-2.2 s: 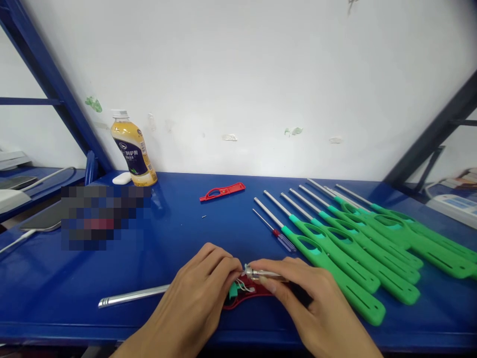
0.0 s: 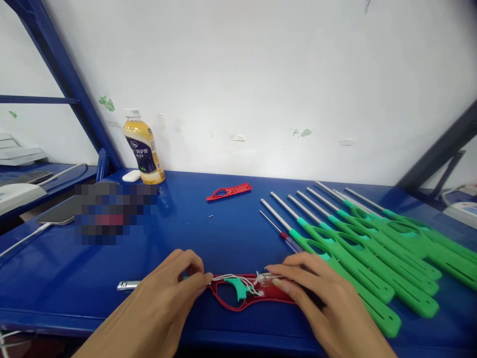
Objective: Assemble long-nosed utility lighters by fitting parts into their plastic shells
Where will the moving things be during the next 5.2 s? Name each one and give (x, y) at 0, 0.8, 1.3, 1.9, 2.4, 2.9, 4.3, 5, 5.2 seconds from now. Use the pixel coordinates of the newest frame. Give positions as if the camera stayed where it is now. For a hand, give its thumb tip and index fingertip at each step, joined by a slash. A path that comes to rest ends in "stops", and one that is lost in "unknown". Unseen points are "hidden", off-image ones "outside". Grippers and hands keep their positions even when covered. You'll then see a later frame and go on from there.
red plastic shell half: (230, 192) (230, 192) (230, 192) (229, 192) (239, 216) (264, 260) (256, 268) (259, 264) (256, 270)
clear lighter fuel tank: (274, 278) (274, 285) (274, 284) (275, 288) (275, 288) (275, 288) (275, 288) (275, 288) hidden
left hand: (193, 279)/(214, 288) (199, 282)/(238, 278) (213, 260)/(231, 251) (219, 204)/(218, 195) (214, 207)/(218, 211) (222, 245)/(233, 232) (195, 285)/(232, 284) (212, 278)/(228, 274) (201, 263)/(205, 256)
right hand: (280, 276)/(264, 272) (279, 282)/(257, 275) (277, 279)/(259, 273) (303, 268)/(277, 258) (302, 275)/(295, 244) (298, 280)/(287, 248) (279, 282)/(264, 254) (284, 279)/(268, 251) (283, 289)/(270, 257)

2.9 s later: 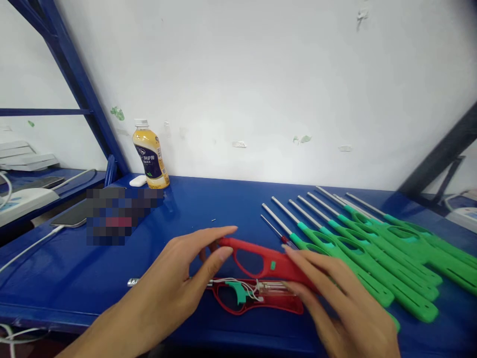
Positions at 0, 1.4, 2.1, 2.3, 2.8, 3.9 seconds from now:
red plastic shell half: (265, 263) (257, 270) (260, 267) (257, 272) (252, 292) (251, 291)
left hand: (224, 247)/(235, 235) (199, 287)/(234, 286) (215, 280)/(230, 275) (205, 264)/(209, 258) (206, 279)/(224, 276) (207, 278)/(222, 282)
right hand: (298, 283)/(286, 251) (279, 284)/(265, 257) (284, 281)/(268, 254) (283, 290)/(271, 259) (280, 301)/(265, 277) (273, 300)/(258, 276)

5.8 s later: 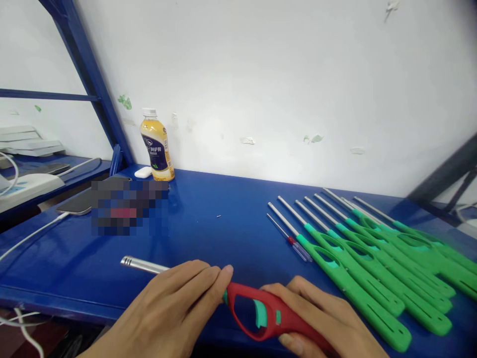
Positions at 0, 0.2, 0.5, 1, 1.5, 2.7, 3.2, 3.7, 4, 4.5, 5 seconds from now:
red long-nosed lighter body: (246, 308) (238, 296) (230, 280) (229, 278) (225, 271) (226, 279) stops
red plastic shell half: (276, 317) (268, 303) (258, 290) hidden hidden hidden hidden hidden hidden hidden hidden
tiny metal screw: (218, 216) (218, 216) (218, 216) (218, 216) (218, 216) (283, 279) (277, 278) stops
left hand: (177, 292)/(232, 276) (181, 284)/(225, 271) (197, 274)/(212, 280) (224, 280)/(246, 268) (218, 268)/(242, 264) (216, 277)/(241, 274) (216, 281)/(242, 273) stops

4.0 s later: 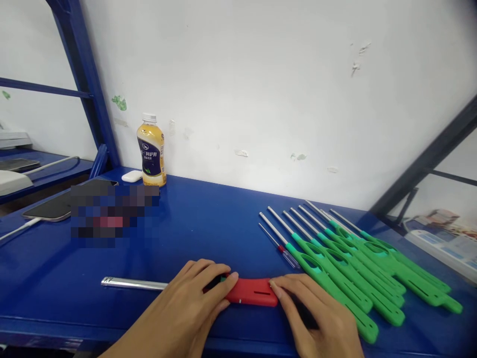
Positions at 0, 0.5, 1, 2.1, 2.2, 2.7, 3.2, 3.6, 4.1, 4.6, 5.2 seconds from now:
small clear-handled screwdriver: (281, 249) (281, 249) (281, 249) (281, 249) (281, 249) (281, 249) (281, 249) (281, 249) (280, 249) (310, 237) (308, 263)
right hand: (281, 288)/(271, 285) (285, 301)/(268, 289) (281, 295)/(271, 294) (278, 284)/(273, 291) (279, 283)/(274, 291) (281, 284)/(272, 291) (287, 302)/(273, 298) (284, 298)/(269, 297) (290, 264)/(283, 255) (335, 236)/(336, 217) (325, 246)/(315, 232)

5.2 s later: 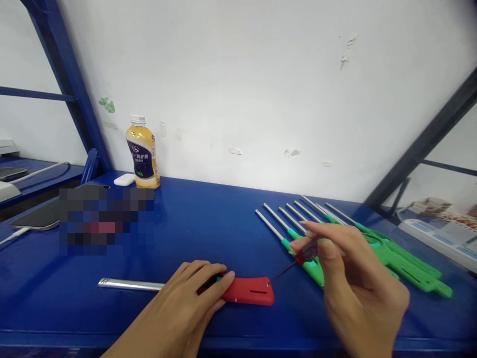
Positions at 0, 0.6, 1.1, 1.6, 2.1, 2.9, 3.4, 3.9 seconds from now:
small clear-handled screwdriver: (300, 259) (285, 259) (286, 266) (286, 269) (288, 271) (292, 265) (289, 266) (288, 261)
right hand: (316, 241)/(305, 228) (293, 248)/(281, 216) (287, 254)/(275, 234) (295, 259)/(285, 242) (289, 259)/(272, 236) (289, 258)/(286, 244) (292, 257)/(280, 234) (290, 263)/(282, 241)

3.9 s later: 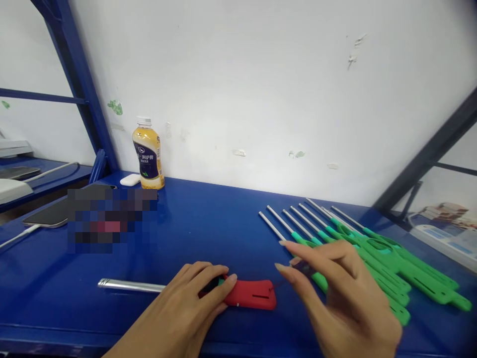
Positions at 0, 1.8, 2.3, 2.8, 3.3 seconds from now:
red long-nosed lighter body: (224, 291) (231, 229) stops
small clear-handled screwdriver: (293, 266) hidden (366, 231) (347, 229) (332, 224)
bunch of green long-nosed lighters: (363, 260) (405, 266) (350, 256) (332, 246) (306, 234)
left hand: (212, 295)/(238, 282) outside/(392, 289) (374, 320)/(377, 293) (375, 332)/(369, 278) (337, 274)/(335, 243)

